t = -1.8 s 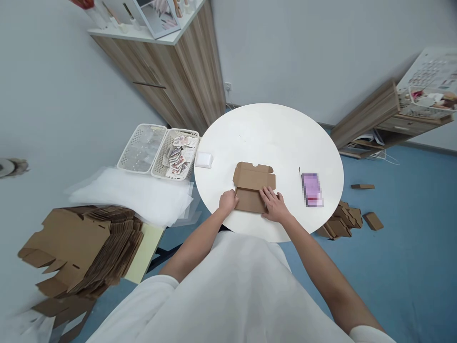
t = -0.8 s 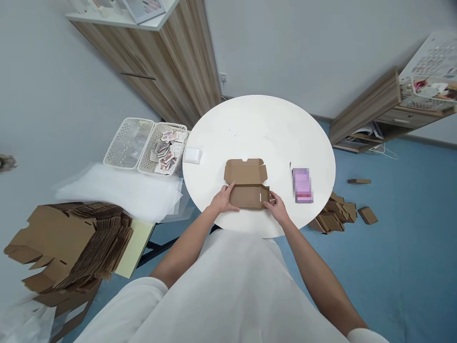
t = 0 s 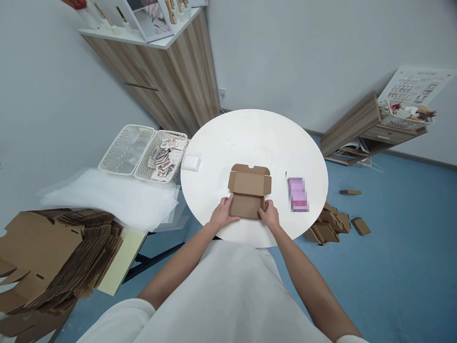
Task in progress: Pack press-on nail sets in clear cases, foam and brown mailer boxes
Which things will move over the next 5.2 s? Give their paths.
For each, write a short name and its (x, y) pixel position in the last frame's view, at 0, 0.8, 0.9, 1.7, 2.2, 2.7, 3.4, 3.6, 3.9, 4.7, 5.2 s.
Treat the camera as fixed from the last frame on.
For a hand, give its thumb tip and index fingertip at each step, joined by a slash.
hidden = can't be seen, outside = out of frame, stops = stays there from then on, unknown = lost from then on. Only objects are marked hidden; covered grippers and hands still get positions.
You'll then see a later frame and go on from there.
brown cardboard mailer box: (248, 192) (251, 188) (251, 185) (251, 185) (251, 185) (251, 185) (251, 185) (251, 185) (251, 185) (250, 187) (243, 183)
white foam-wrapped case: (191, 163) (191, 163) (191, 163) (197, 166) (204, 176) (221, 191) (248, 198) (247, 200) (246, 200) (241, 199) (241, 199)
left hand: (240, 219)/(233, 194) (236, 215)/(230, 197) (234, 214)/(228, 197) (194, 174)/(185, 165) (191, 177)/(190, 175) (206, 189)/(207, 186) (241, 207)/(242, 195) (242, 212)/(244, 203) (241, 211)/(245, 201) (231, 186)/(234, 179) (226, 185)/(230, 177)
right hand: (262, 210)/(264, 204) (259, 212)/(265, 205) (261, 212)/(269, 206) (202, 167)/(207, 166) (201, 174)/(204, 173) (218, 190)/(222, 187) (256, 205)/(255, 200) (256, 207)/(253, 202) (254, 208)/(252, 201) (281, 182)/(271, 183) (269, 179)/(258, 180)

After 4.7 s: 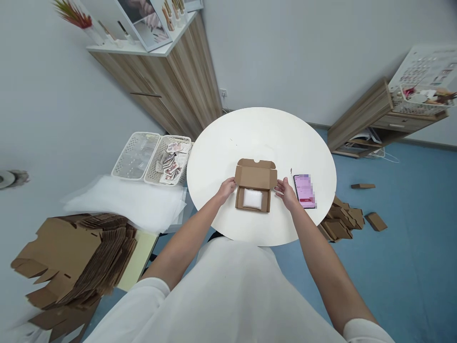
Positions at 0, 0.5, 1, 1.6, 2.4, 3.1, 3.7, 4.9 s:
brown cardboard mailer box: (254, 186) (247, 183) (240, 185) (235, 197) (234, 197) (236, 199) (234, 200) (234, 202)
left hand: (236, 186)/(238, 179) (230, 185)/(234, 177) (220, 185)/(228, 179) (217, 179)/(225, 186) (222, 190)/(224, 188) (221, 201)/(220, 190) (216, 213)/(222, 196) (220, 198)/(224, 190)
right hand: (286, 179)/(276, 181) (273, 177)/(262, 178) (264, 182)/(254, 184) (266, 191)/(256, 192) (249, 200)/(253, 195) (249, 209)/(256, 203) (244, 221)/(248, 206) (251, 202)/(252, 197)

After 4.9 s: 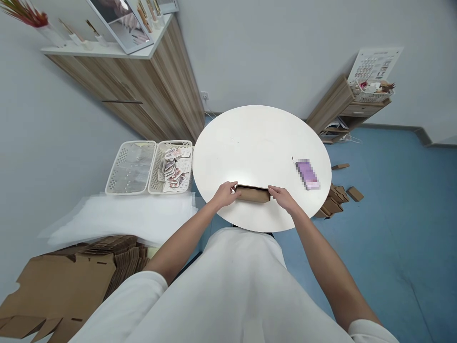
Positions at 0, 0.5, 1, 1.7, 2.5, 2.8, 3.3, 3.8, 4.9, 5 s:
brown cardboard mailer box: (253, 194) (251, 196) (250, 199) (259, 202) (296, 216) (345, 224) hidden hidden hidden hidden
left hand: (240, 192)/(239, 185) (237, 187)/(237, 186) (237, 200)/(235, 191) (246, 204)/(242, 196) (287, 208)/(281, 200) (338, 215)/(333, 204) (346, 205)/(342, 198) (275, 197)/(265, 187) (189, 205)/(183, 201) (185, 201)/(180, 198)
right hand: (270, 190)/(267, 187) (268, 191)/(266, 187) (267, 201)/(265, 192) (273, 210)/(276, 204) (311, 213)/(309, 209) (363, 226)/(360, 224) (366, 218)/(360, 214) (307, 187)/(302, 178) (206, 189)/(204, 187) (201, 188)/(199, 187)

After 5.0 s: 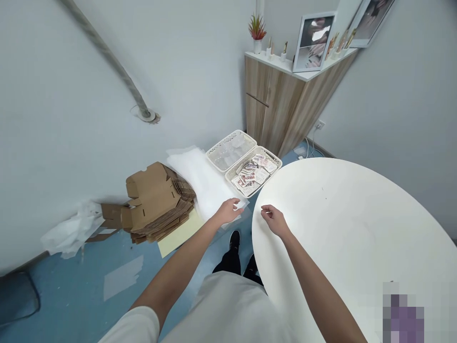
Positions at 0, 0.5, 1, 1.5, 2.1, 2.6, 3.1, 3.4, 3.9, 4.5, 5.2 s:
card of pink press-on nails: hidden (249, 175) (248, 174) (247, 173) (268, 202) (310, 264) (311, 273) (312, 268) (304, 264) (273, 226) (266, 215)
left hand: (244, 208)/(242, 200) (248, 182)/(247, 177) (247, 180)/(246, 175) (242, 175)/(242, 171) (261, 203)/(260, 195) (296, 260)/(294, 245) (300, 265)/(299, 263) (302, 262)/(301, 255) (297, 258)/(297, 254) (263, 233)/(268, 218) (258, 221)/(263, 208)
right hand: (264, 211)/(262, 207) (254, 185)/(256, 181) (252, 181)/(253, 177) (250, 180)/(253, 175) (272, 214)/(276, 207) (321, 275)/(318, 271) (326, 283)/(321, 276) (326, 281)/(320, 276) (310, 282)/(320, 259) (275, 239)/(282, 223) (264, 224)/(276, 218)

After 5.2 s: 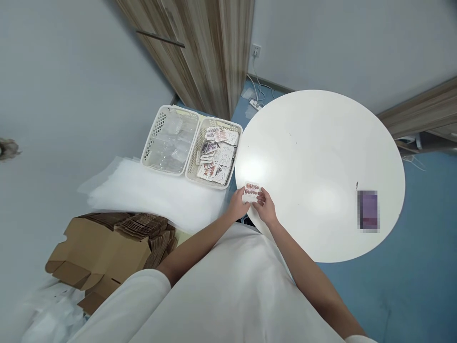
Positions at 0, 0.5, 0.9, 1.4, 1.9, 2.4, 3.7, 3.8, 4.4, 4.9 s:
card of pink press-on nails: (251, 192) (249, 179) stops
clear hinged plastic case: hidden hidden hidden hidden hidden hidden (160, 154) (160, 155) (165, 155) (160, 165)
left hand: (247, 203)/(245, 187) (245, 191)/(243, 175) (245, 191)/(243, 175) (244, 196)/(242, 182) (252, 224)/(249, 214) (214, 225)/(210, 215) (159, 161)/(154, 147) (160, 162)/(156, 149) (160, 160)/(154, 145) (156, 166)/(150, 157)
right hand: (254, 203)/(261, 189) (251, 190)/(260, 177) (251, 191)/(260, 177) (261, 200)/(266, 187) (281, 220)/(279, 215) (240, 215)/(238, 209) (162, 161)/(165, 150) (161, 161)/(166, 150) (164, 164)/(172, 149) (169, 174)/(174, 157)

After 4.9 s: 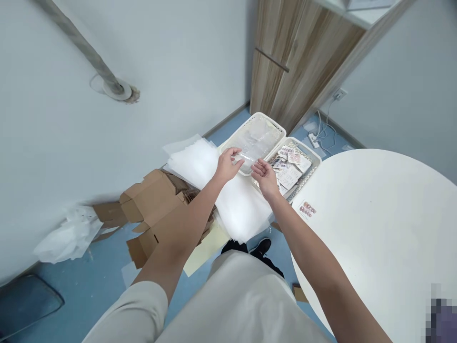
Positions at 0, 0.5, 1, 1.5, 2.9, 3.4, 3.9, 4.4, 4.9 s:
clear hinged plastic case: (246, 162) (315, 265) (371, 308) (372, 317) outside outside (413, 331) (372, 302) (362, 283)
left hand: (243, 161)/(241, 152) (319, 265)/(310, 244) (366, 322)/(350, 292) (378, 315)/(367, 298) outside/(419, 326) outside/(411, 315) (385, 340)/(382, 311) (355, 313)/(354, 289) (344, 292)/(346, 274)
right hand: (252, 174)/(258, 161) (338, 279)/(328, 252) (400, 333)/(387, 311) outside/(391, 324) outside outside outside/(424, 327) (380, 334)/(378, 314) (363, 311)/(364, 294)

